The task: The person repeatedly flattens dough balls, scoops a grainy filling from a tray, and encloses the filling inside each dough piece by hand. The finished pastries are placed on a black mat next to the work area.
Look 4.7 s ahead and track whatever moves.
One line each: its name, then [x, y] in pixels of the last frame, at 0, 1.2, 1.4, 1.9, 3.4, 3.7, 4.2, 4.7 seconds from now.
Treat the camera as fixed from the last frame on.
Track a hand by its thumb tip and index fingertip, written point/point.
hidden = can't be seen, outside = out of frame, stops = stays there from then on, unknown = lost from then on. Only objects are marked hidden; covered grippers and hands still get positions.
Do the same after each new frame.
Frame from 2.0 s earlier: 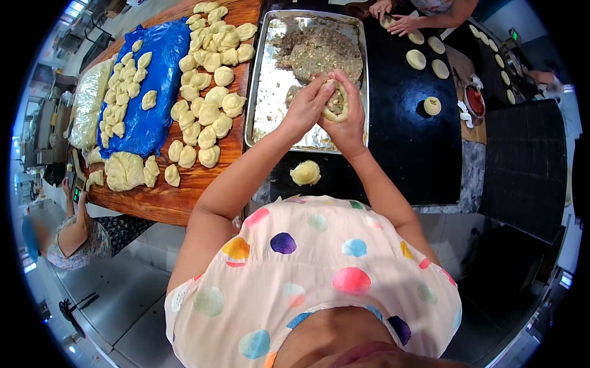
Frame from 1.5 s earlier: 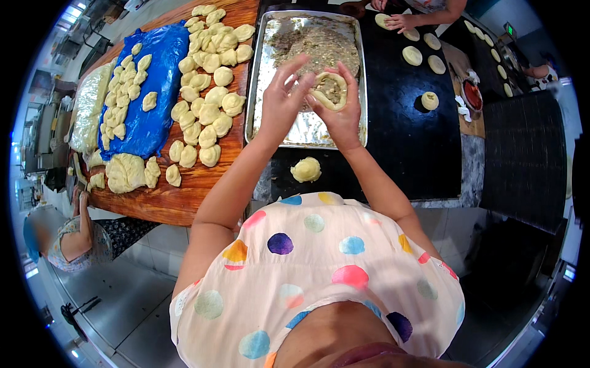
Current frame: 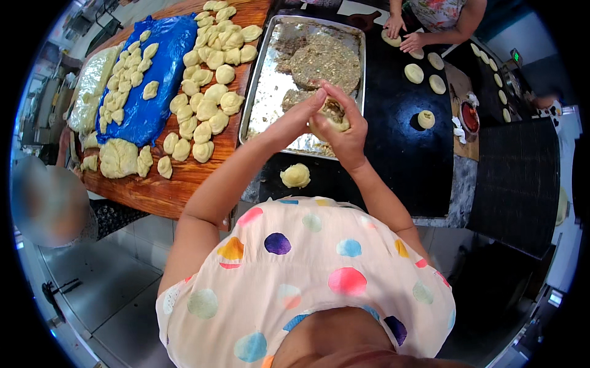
filled dough bun: [330, 118] [322, 116] [337, 118] [339, 125] [338, 146] [339, 140] [341, 130] [332, 153]
left hand: [321, 92]/[332, 94] [294, 92]/[321, 91] [304, 88]/[335, 94] [319, 95]/[337, 100] [340, 112]/[352, 122] [329, 115]/[346, 121] [333, 103]/[353, 111] [335, 120]/[352, 129]
right hand: [316, 115]/[327, 85] [297, 125]/[320, 89] [318, 115]/[325, 105] [319, 123]/[325, 115] [321, 144]/[323, 113] [328, 140]/[339, 115] [363, 117]/[364, 100] [346, 139]/[344, 136]

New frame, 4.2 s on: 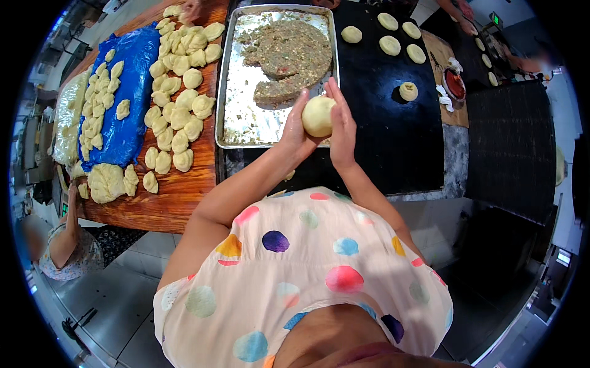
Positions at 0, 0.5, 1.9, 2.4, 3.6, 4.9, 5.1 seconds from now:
filled dough bun: [319, 116] [317, 139] [388, 72] stops
pale dough piece: [289, 175] hidden [279, 173] [284, 181] [263, 180] [298, 178] [314, 174]
left hand: [303, 91]/[327, 96] [309, 108]/[329, 114] [279, 164]/[270, 164] [282, 182]/[278, 171] [264, 171]/[262, 171] [298, 168]/[294, 169] [315, 164]/[311, 164]
right hand: [335, 103]/[335, 83] [322, 128]/[319, 125] [388, 124]/[387, 119] [322, 185]/[318, 176] [376, 156]/[385, 155] [375, 140]/[382, 137] [377, 147]/[379, 144]

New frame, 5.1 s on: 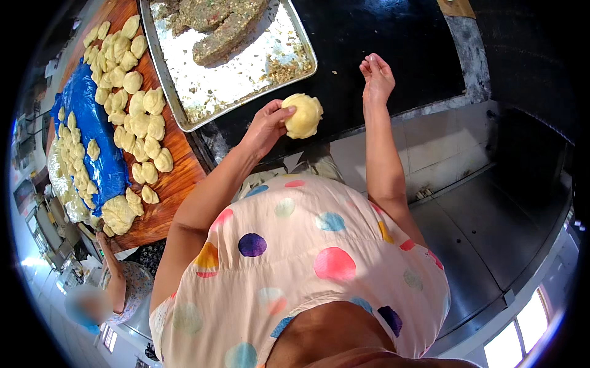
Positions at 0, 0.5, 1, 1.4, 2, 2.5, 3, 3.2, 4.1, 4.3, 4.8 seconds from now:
pale dough piece: [301, 116] [373, 95] [366, 104] [372, 96] [375, 97] [339, 75] [376, 64] [356, 60] [198, 134] [195, 119] [184, 94]
portion of grainy filling: hidden hidden hidden hidden hidden hidden hidden hidden [213, 56] [204, 52] [179, 91]
left hand: [293, 107]/[290, 108] [355, 86]/[356, 87] [331, 109]/[336, 110] [339, 109]/[342, 111] [308, 122]/[315, 123] [291, 128]/[298, 127] [317, 102]/[322, 102] [311, 68]/[327, 76] [186, 132]/[197, 118] [185, 117]/[196, 105] [165, 94]/[178, 78]
right hand: [369, 58]/[372, 53] [387, 82]/[384, 83] [369, 75]/[390, 66] [381, 70]/[401, 61] [381, 89]/[390, 87] [342, 68]/[351, 62] [385, 59]/[389, 55] [355, 71]/[359, 59] [219, 62]/[207, 54] [206, 62]/[197, 46] [181, 103]/[172, 76]

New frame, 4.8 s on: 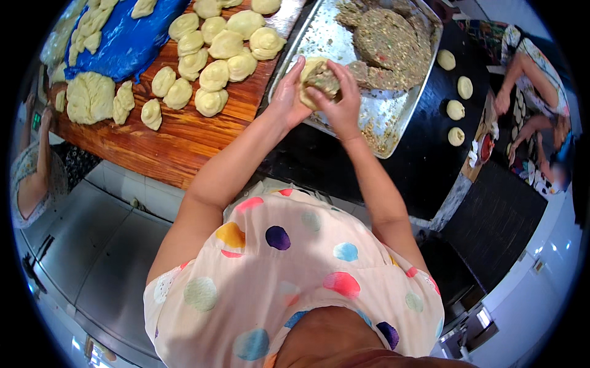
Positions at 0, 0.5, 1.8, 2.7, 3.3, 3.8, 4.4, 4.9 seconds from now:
pale dough piece: [315, 83] [367, 124] [390, 125] [400, 122] [398, 117] [399, 119] [404, 124] [412, 125]
portion of grainy filling: [323, 80] [366, 120] [388, 123] [400, 120] hidden hidden hidden [415, 122]
left hand: [302, 60]/[324, 64] [361, 106]/[369, 102] [395, 95]/[393, 100] [407, 92]/[411, 103] [402, 91]/[408, 94] [414, 95]/[404, 101] [406, 101]/[405, 102] [413, 101]/[412, 100]
right hand: [311, 89]/[332, 64] [402, 125]/[380, 102] [407, 115]/[403, 110] [434, 117]/[420, 96] [422, 111]/[416, 100] [425, 113]/[411, 102] [422, 122]/[414, 109] [441, 126]/[426, 113]

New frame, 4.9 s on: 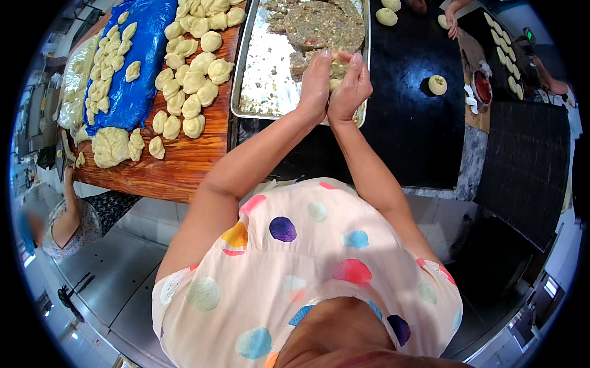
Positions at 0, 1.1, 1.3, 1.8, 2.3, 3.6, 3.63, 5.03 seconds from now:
pale dough piece: [337, 74] [358, 88] [358, 92] [372, 94] [352, 97] [338, 98] [342, 98] [322, 103]
portion of grainy filling: [338, 70] [358, 89] [355, 90] [371, 92] [356, 94] [350, 99] [354, 99] hidden
left hand: [324, 53]/[334, 56] [365, 78]/[368, 68] [368, 93]/[367, 77] [368, 78]/[372, 69] [344, 69]/[362, 75] [333, 66]/[353, 70] [335, 65]/[355, 71] [319, 75]/[334, 80]
right hand: [357, 58]/[342, 56] [335, 92]/[359, 58] [339, 100]/[361, 58] [342, 98]/[368, 62] [334, 87]/[349, 69] [324, 97]/[334, 84] [326, 97]/[338, 84] [312, 105]/[330, 66]

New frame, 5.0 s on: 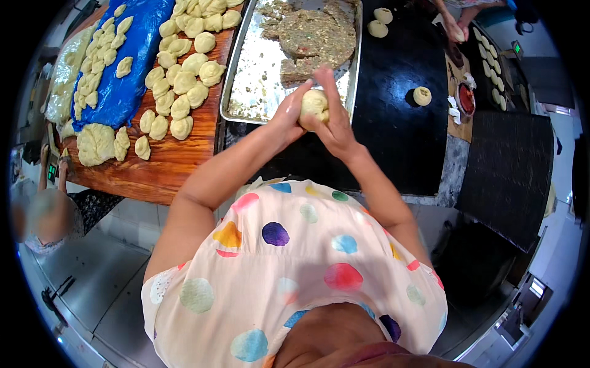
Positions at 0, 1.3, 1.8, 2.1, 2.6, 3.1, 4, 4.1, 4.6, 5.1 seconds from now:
pale dough piece: [314, 109] [360, 122] [419, 62] [410, 68] [406, 67] [406, 67] [406, 67] [406, 67] hidden hidden
pair of dough balls: [153, 125] [153, 125] [153, 125] [153, 125] [153, 125] [155, 124] [239, 141] [281, 145] [298, 147] [298, 147]
pale dough ball: [181, 128] [181, 128] [181, 128] [181, 128] [181, 128] [177, 128] [272, 144] [320, 146] [361, 155] [364, 155]
left hand: [310, 82]/[324, 87] [353, 101]/[362, 107] [289, 98]/[294, 103] [222, 126]/[225, 124] [144, 115]/[142, 115] [158, 117]/[157, 122] [226, 136]/[239, 130] [269, 137]/[278, 134] [260, 132]/[258, 132] [266, 138]/[268, 138]
right hand: [303, 111]/[323, 73] [371, 114]/[367, 109] [427, 62]/[427, 58] [397, 70]/[398, 65] [217, 111]/[218, 107] [185, 124]/[196, 123] [285, 142]/[286, 137] [326, 144]/[327, 141] [361, 133]/[373, 126] [352, 129]/[367, 117]

